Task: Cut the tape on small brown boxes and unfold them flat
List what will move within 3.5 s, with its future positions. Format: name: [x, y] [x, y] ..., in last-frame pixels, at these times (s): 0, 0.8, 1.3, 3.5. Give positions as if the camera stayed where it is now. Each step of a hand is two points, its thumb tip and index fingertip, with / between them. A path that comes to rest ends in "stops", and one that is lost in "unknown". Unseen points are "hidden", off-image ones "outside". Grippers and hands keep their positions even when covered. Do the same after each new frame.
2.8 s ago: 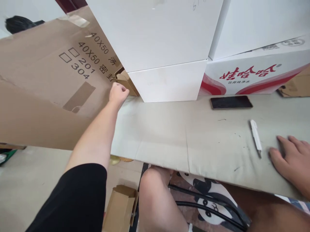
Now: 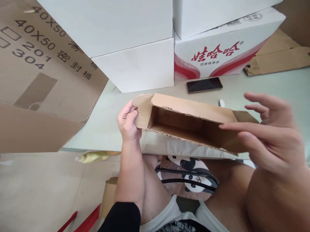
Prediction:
small brown cardboard box: [191, 124] [190, 117] [186, 116] [195, 110]
left hand: [137, 108]/[140, 100] [151, 127]/[154, 103] [150, 118]/[160, 101] [177, 114]/[173, 121]
right hand: [234, 131]/[218, 128] [218, 121]/[225, 95] [216, 123]/[209, 120] [212, 121]/[206, 116]

